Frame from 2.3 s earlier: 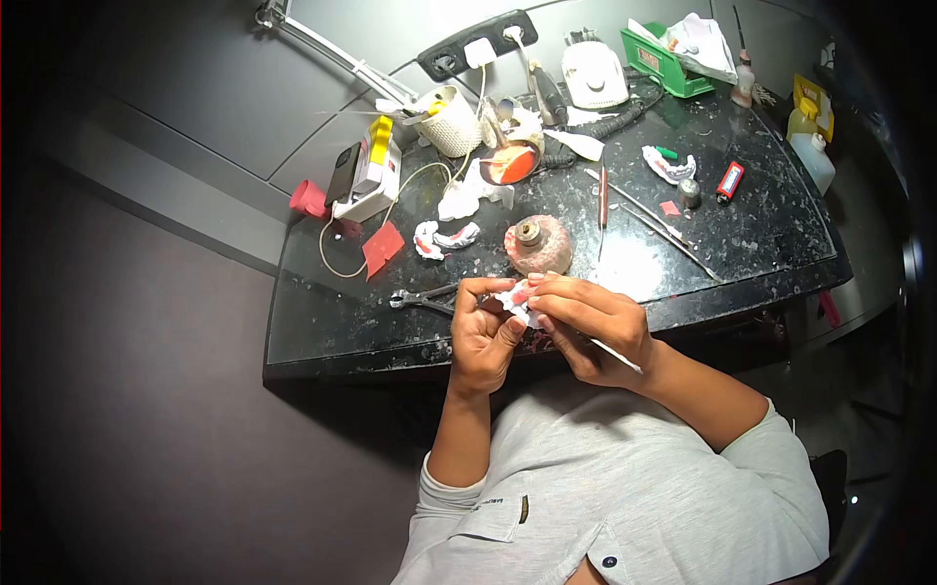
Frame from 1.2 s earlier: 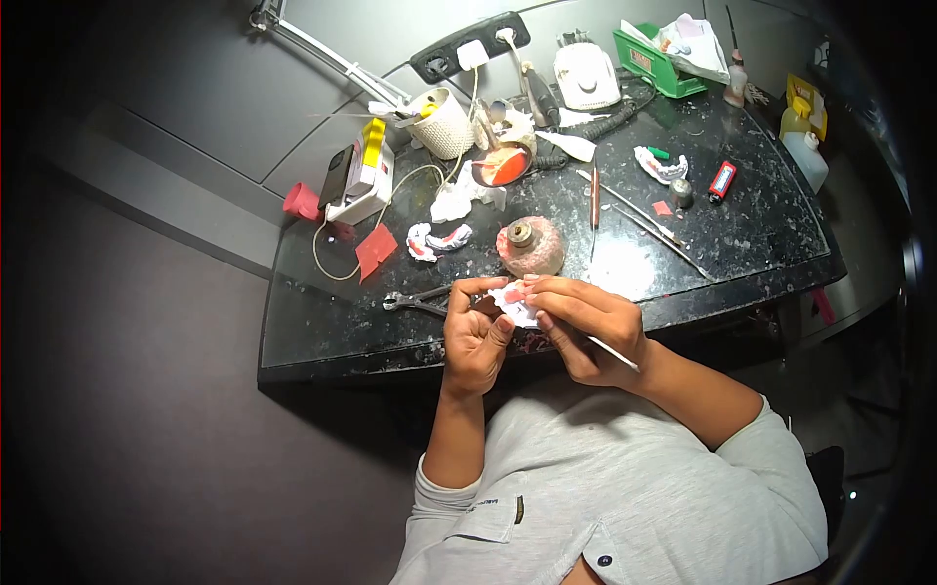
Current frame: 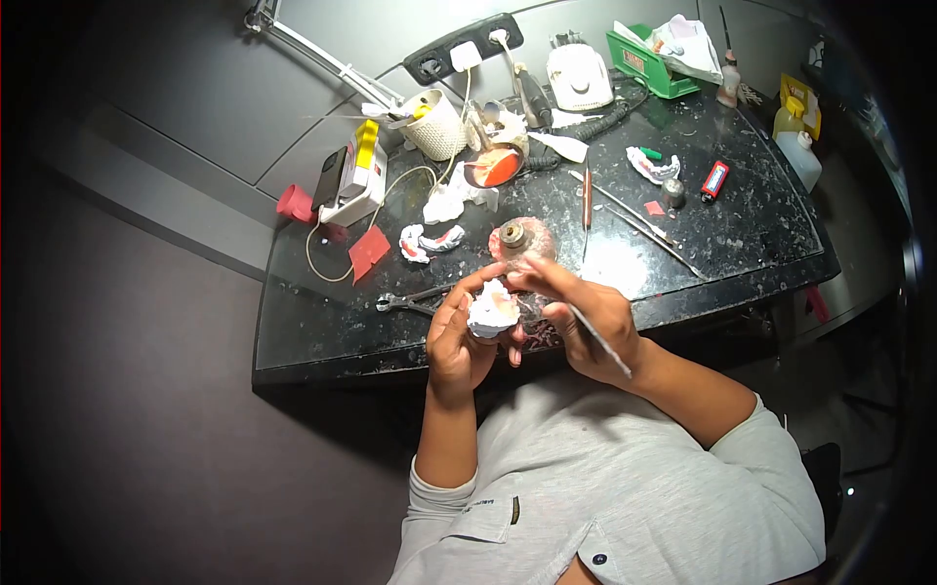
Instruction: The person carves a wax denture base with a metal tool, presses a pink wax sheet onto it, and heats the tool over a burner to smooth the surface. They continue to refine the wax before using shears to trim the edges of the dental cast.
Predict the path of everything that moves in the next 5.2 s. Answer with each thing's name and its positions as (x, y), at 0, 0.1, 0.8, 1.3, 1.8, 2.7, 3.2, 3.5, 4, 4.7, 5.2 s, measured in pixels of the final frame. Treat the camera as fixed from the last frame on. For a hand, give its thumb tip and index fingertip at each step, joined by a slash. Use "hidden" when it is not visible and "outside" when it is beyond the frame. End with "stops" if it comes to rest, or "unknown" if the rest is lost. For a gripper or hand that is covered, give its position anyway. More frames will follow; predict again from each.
flat metal wax carving tool: (587, 325) (593, 328) (584, 349) (582, 348) (582, 348) (577, 301) (576, 321) (575, 328) (574, 329) (577, 321) (575, 320)
left hand: (453, 290)/(493, 257) (464, 299)/(489, 252) (475, 305)/(488, 262) (471, 305)/(488, 266) (469, 304)/(488, 268) (416, 280)/(495, 272) (408, 286)/(500, 278) (415, 278)/(504, 269) (441, 292)/(506, 278) (455, 308)/(507, 279) (454, 309)/(507, 278)
right hand: (540, 304)/(532, 251) (545, 299)/(538, 252) (528, 318)/(526, 300) (527, 318)/(525, 301) (530, 316)/(526, 299) (532, 302)/(523, 296) (527, 315)/(522, 307) stops

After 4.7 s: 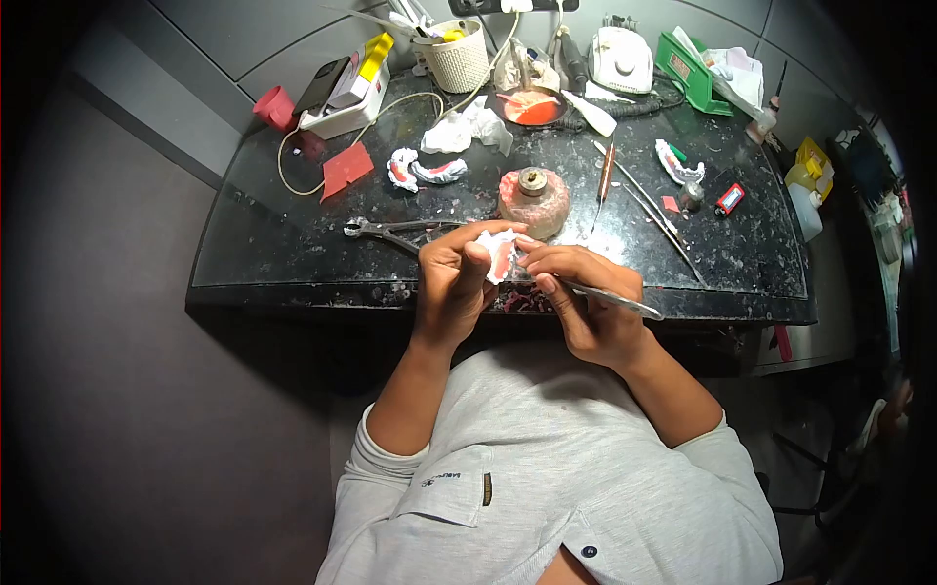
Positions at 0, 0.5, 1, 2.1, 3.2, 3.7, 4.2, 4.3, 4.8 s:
white dental cast with pink wax: (498, 256) (498, 256) (486, 243) (510, 259) (514, 262) (448, 244) (440, 248) (447, 240) (460, 224)
flat metal wax carving tool: (596, 292) (593, 291) (606, 278) (599, 320) (595, 323) (637, 291) (604, 297) stops
left hand: (472, 244)/(518, 228) (471, 245)/(519, 227) (445, 215)/(506, 211) (530, 304)/(487, 222) (538, 308)/(492, 227) (411, 212)/(482, 196) (421, 217)/(476, 218) (422, 215)/(475, 212) (423, 211)/(463, 213)
right hand: (538, 275)/(536, 266) (538, 276)/(535, 269) (551, 261)/(542, 252) (554, 268)/(557, 246) (548, 273)/(550, 247) (603, 264)/(575, 236) (562, 264)/(553, 234) (559, 263)/(549, 233) (555, 263)/(547, 234)

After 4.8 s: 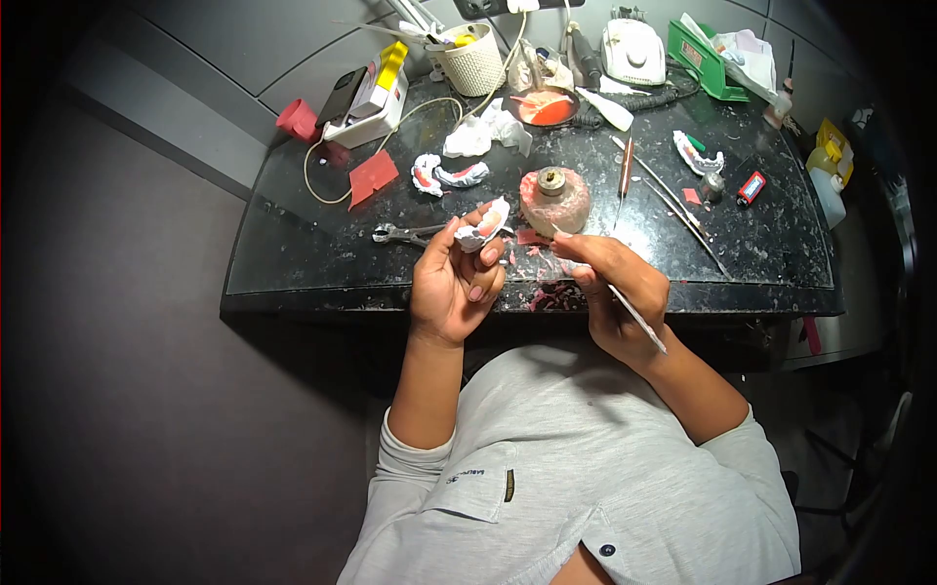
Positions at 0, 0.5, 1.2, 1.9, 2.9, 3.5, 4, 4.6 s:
white dental cast with pink wax: (483, 227) (484, 228) (482, 231) (490, 237) (514, 249) (524, 265) stops
flat metal wax carving tool: (616, 294) (614, 292) (614, 292) (615, 292) (626, 306) (623, 299) (626, 288) (629, 276)
left hand: (447, 215)/(485, 215) (448, 214)/(490, 205) (444, 214)/(494, 199) (489, 253)/(492, 185) (498, 265)/(515, 202) (504, 274)/(533, 225) unknown
right hand: (573, 261)/(564, 233) (571, 262)/(565, 235) (570, 263)/(563, 235) (573, 260)/(567, 235) (577, 264)/(567, 240) (559, 275)/(554, 259) (568, 271)/(559, 258) (573, 265)/(561, 256)

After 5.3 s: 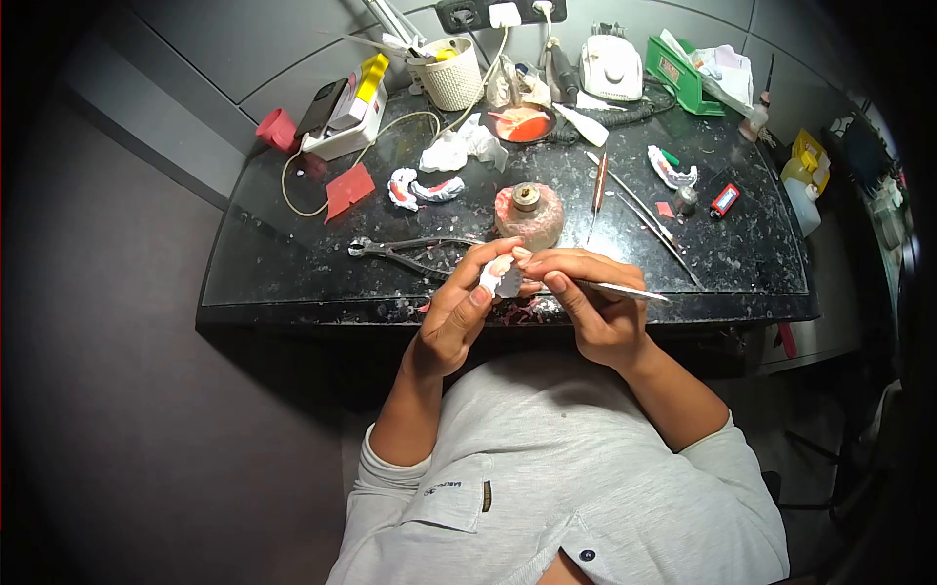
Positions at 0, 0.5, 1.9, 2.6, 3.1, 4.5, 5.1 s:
white dental cast with pink wax: (501, 276) (499, 278) (454, 258) (446, 258) stops
flat metal wax carving tool: (599, 285) (599, 286) (624, 259) (616, 275) (696, 226) (783, 194) (784, 199)
left hand: (482, 281)/(515, 237) (479, 280)/(516, 237) (399, 243)/(448, 213) (393, 242)/(455, 217) (408, 271)/(445, 216) (382, 251)/(442, 204) (394, 257)/(449, 223)
right hand: (553, 271)/(535, 261) (545, 278)/(530, 269) (590, 263)/(565, 261) (556, 280)/(556, 266) (653, 222)/(649, 225) (750, 176)/(740, 162) (745, 177)/(738, 173)

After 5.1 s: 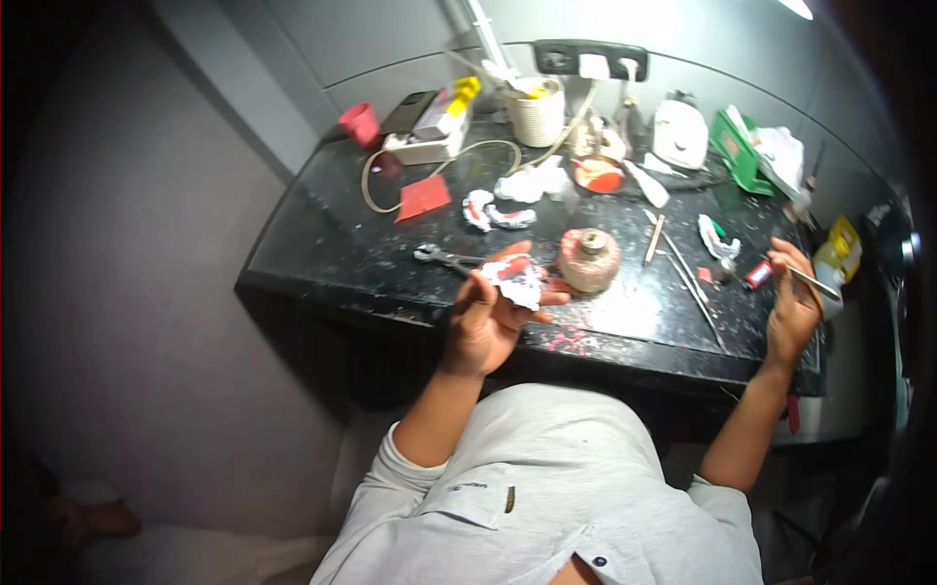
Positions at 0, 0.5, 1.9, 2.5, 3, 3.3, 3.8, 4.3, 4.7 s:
white dental cast with pink wax: (514, 279) (522, 290) (529, 324) (536, 356) (534, 363) (532, 364) (534, 364) (536, 366) (524, 313)
flat metal wax carving tool: (808, 279) (804, 277) (798, 280) (782, 296) (630, 426) (630, 432) (635, 435) (632, 428) (689, 387)
left hand: (469, 268)/(522, 249) (473, 273)/(532, 251) (518, 275)/(547, 300) (540, 303)/(555, 338) (551, 307)/(558, 343) (552, 307)/(555, 347) (554, 313)/(559, 346) (550, 317)/(559, 345) (513, 264)/(535, 270)
right hand: (778, 256)/(773, 251) (775, 255)/(773, 249) (769, 256)/(768, 245) (755, 266)/(754, 247) (563, 398)/(560, 370) (563, 397)/(560, 371) (565, 398)/(561, 373) (574, 393)/(566, 378) (640, 344)/(638, 327)

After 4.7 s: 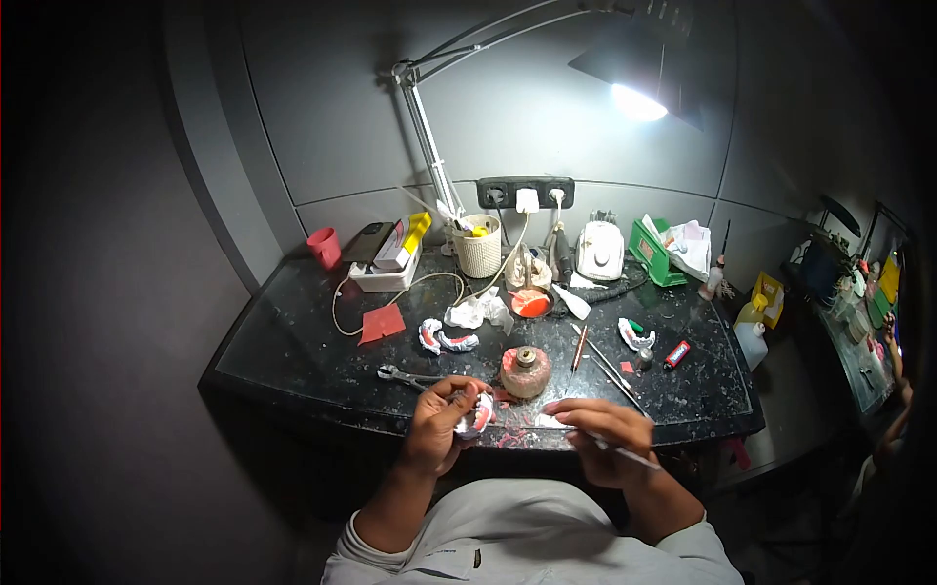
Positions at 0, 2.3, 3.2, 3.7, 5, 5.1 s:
white dental cast with pink wax: (476, 415) (463, 329) (482, 389) (480, 343) (480, 371) (481, 372)
flat metal wax carving tool: (611, 446) hidden (573, 390) (590, 362) (601, 374) (599, 376)
left hand: (465, 379)/(482, 382) (470, 294)/(479, 315) (503, 377)/(494, 382) (492, 328)/(497, 334) (466, 393)/(501, 360) (465, 392)/(501, 359)

